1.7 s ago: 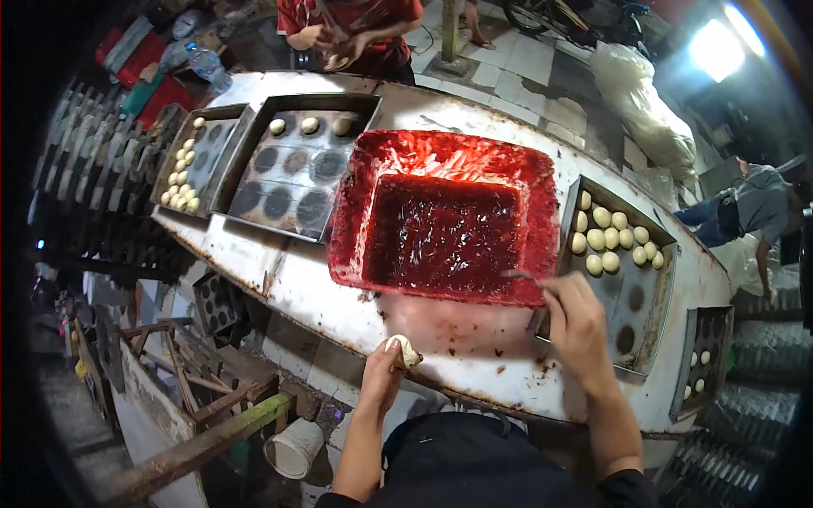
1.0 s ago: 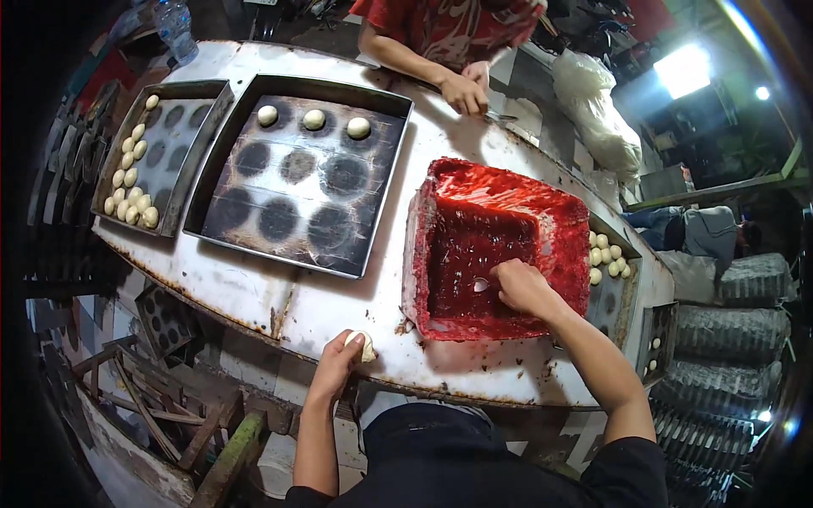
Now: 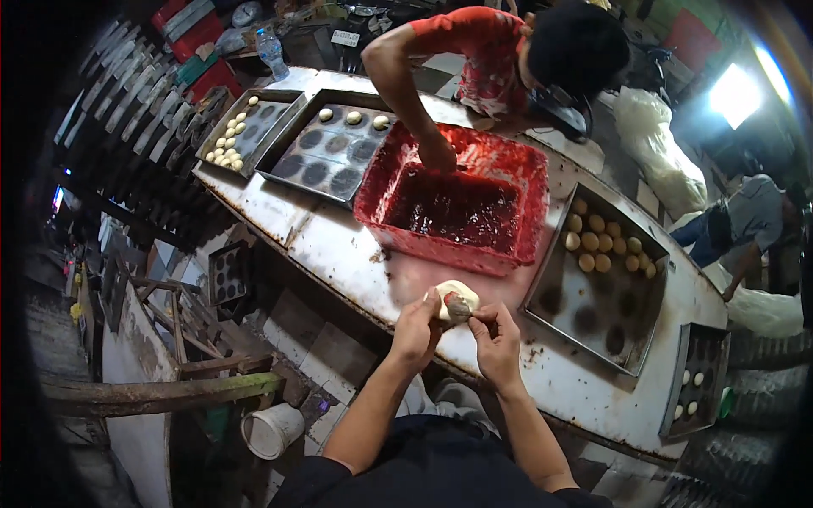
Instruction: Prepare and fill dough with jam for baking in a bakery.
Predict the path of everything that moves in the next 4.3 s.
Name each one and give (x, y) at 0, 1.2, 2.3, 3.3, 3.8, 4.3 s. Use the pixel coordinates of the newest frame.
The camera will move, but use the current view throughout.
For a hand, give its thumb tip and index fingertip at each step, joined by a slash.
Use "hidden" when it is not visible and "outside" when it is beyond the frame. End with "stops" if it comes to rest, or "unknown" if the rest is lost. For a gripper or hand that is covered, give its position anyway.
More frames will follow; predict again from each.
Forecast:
metal spoon: (467, 311) (532, 339) stops
pale dough ball: (456, 301) (383, 504) (579, 451) (692, 348) stops
pale dough ball: (603, 263) (603, 263) (603, 263) (603, 264) (580, 353) (463, 448)
left hand: (431, 284)/(459, 287) outside/(376, 493) (590, 446)/(587, 447) (597, 278)/(589, 259) (563, 336)/(567, 334) (465, 421)/(475, 419)
right hand: (472, 316)/(477, 316) outside/(392, 496) (590, 447)/(591, 438) (694, 362)/(698, 356) (643, 407)/(643, 403) (467, 431)/(465, 420)

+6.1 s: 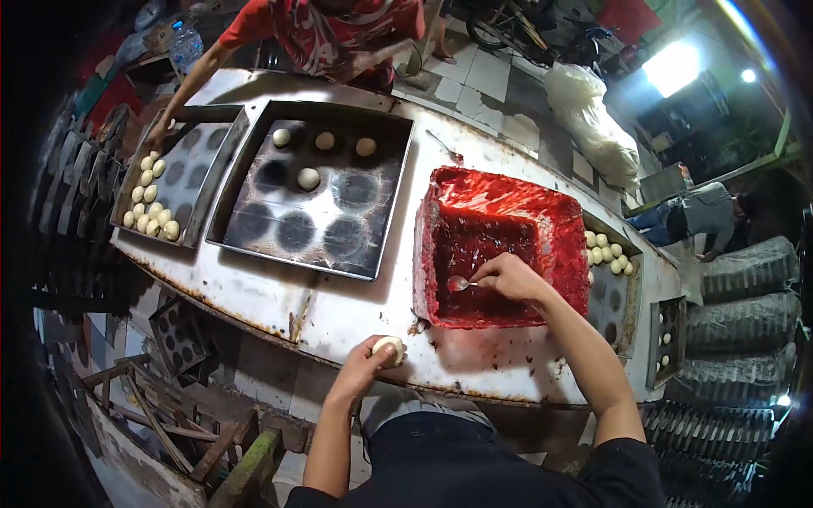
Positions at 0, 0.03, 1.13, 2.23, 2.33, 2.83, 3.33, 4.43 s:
metal spoon: (467, 283) (469, 282) (560, 362) stops
pale dough ball: (387, 351) (396, 353) (538, 443) (602, 464) (608, 454) (639, 408) (647, 371) (668, 315)
pale dough ball: (585, 277) (585, 277) (585, 277) (585, 277) (585, 277) (585, 277) (585, 277) (576, 433)
left hand: (393, 345)/(397, 342) (402, 351)/(405, 344) (545, 454)/(541, 431) (602, 462)/(599, 454) (607, 448)/(600, 445) (636, 409)/(629, 408) (657, 370)/(654, 344) (571, 428)/(565, 421)
right hand: (485, 285)/(477, 280) (487, 285)/(480, 279) (550, 444)/(543, 420) (601, 462)/(601, 458) (610, 453)/(610, 449) (634, 407)/(634, 396) (648, 368)/(644, 362) (632, 378)/(632, 373)

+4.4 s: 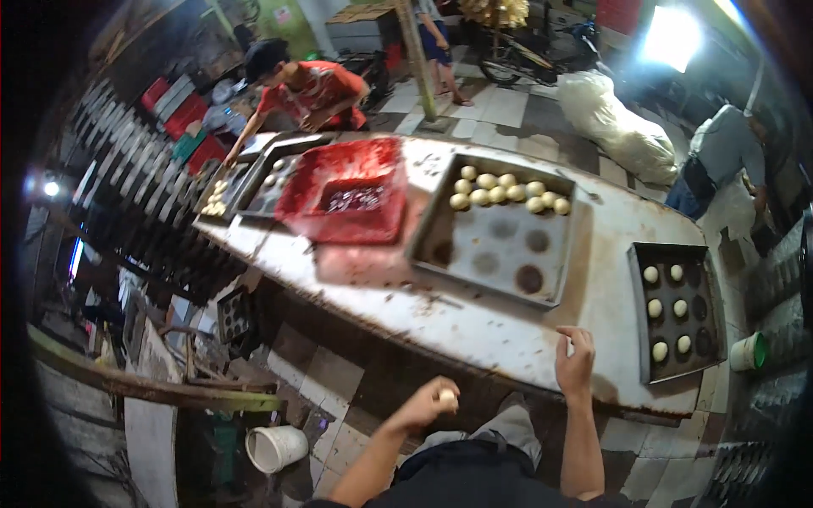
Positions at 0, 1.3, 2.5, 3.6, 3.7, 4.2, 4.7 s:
metal spoon: (438, 300) (361, 194) (283, 204) hidden hidden hidden (377, 286)
pale dough ball: (447, 399) (316, 273) (280, 215) (192, 422) (192, 444) (204, 472) (204, 406)
left hand: (456, 398)/(455, 388) (319, 273)/(327, 276) (280, 213)/(296, 213) (194, 428)/(188, 408) (194, 449)/(191, 431) (204, 476)/(199, 466) (202, 409)/(204, 395)
right hand: (563, 340)/(560, 332) (367, 197)/(369, 195) (289, 212)/(293, 210) (201, 419)/(192, 409) (199, 441)/(192, 436) (207, 467)/(204, 458) (211, 403)/(211, 396)

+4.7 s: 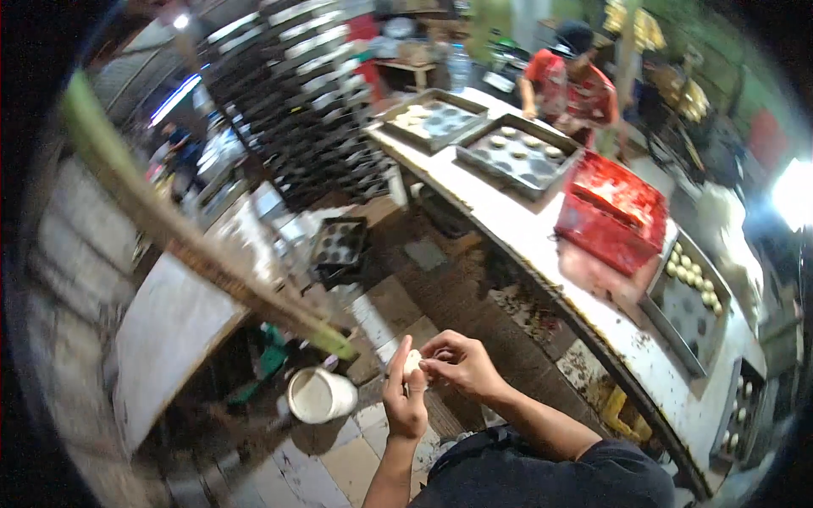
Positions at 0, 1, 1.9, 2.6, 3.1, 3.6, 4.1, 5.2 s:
metal spoon: (622, 312) (622, 312) (622, 312) (622, 312) (622, 312) (612, 306) (618, 219) (608, 238)
pale dough ball: (413, 364) (598, 396) (749, 425) stops
pale dough ball: (671, 272) (671, 272) (671, 272) (637, 354) (574, 366) (571, 301) (534, 240) (603, 249)
left hand: (411, 368)/(411, 346) (601, 377)/(607, 384) (697, 340)/(696, 322) (634, 347)/(638, 353) (577, 366)/(579, 363) (560, 291)/(567, 295) (531, 233)/(534, 242) (599, 247)/(605, 252)
right hand: (425, 363)/(424, 352) (609, 396)/(609, 388) (746, 428)/(753, 422) (704, 426)/(705, 420) (585, 352)/(585, 344) (610, 316)/(612, 315) (623, 226)/(624, 226) (613, 247)/(615, 248)

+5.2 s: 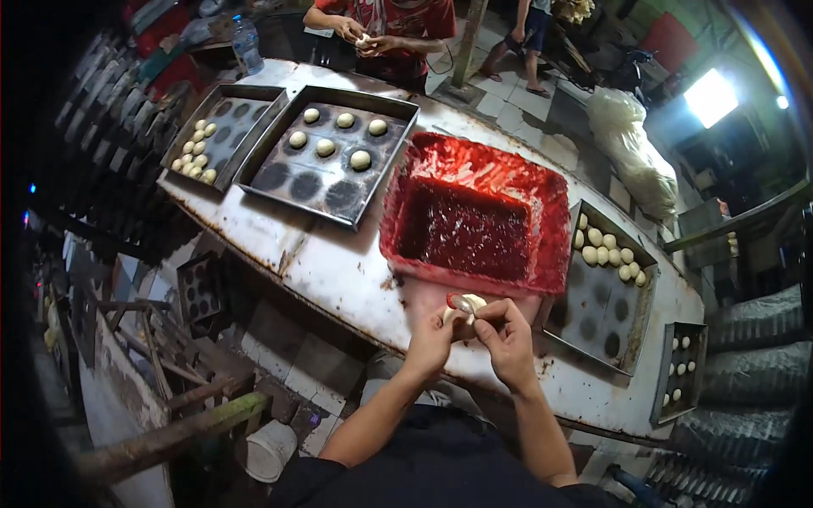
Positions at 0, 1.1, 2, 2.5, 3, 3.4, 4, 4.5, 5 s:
metal spoon: (467, 309) (544, 365) stops
pale dough ball: (465, 309) outside (624, 504) (668, 452) (682, 411) (688, 390) stops
pale dough ball: (589, 254) (589, 254) (589, 254) (589, 254) (589, 254) (589, 254) (585, 249) (590, 330) (550, 448)
left hand: (458, 311)/(469, 307) outside (618, 491)/(608, 491) (663, 452)/(658, 448) (673, 422)/(684, 411) (662, 392)/(665, 376) (578, 260)/(574, 239) (590, 314)/(586, 311) (543, 431)/(541, 431)
right hand: (478, 321)/(482, 319) outside (614, 494)/(616, 491) (659, 447)/(660, 435) (679, 419)/(674, 408) (682, 389)/(689, 384) (659, 412)/(657, 415) (638, 461)/(629, 465) (574, 438)/(568, 434)

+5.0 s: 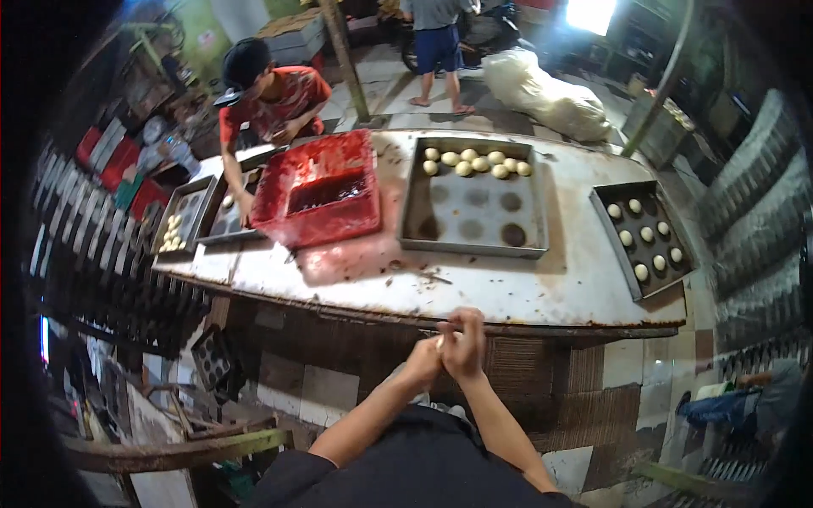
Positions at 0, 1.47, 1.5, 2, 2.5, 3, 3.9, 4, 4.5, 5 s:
metal spoon: (420, 272) (333, 219) (332, 218) (320, 214) (402, 268) (435, 271) stops
pale dough ball: (441, 343) (266, 276) (267, 274) (326, 235) (343, 266) (294, 394) (396, 453) (458, 430) (590, 361) hidden
left hand: (449, 338)/(455, 342) (274, 273)/(283, 280) (277, 272)/(286, 278) (336, 238)/(345, 236) (334, 266)/(348, 257) (310, 387)/(311, 367) (396, 449)/(399, 427) (456, 429)/(456, 408) (583, 343)/(585, 355) (618, 257)/(617, 246)
right hand: (454, 320)/(457, 323) (343, 210)/(344, 210) (343, 209)/(342, 209) (331, 222)/(333, 220) (413, 270)/(416, 268) (315, 397)/(301, 374) (413, 435)/(408, 427) (464, 414)/(462, 408) (586, 353)/(581, 350) (619, 265)/(604, 259)

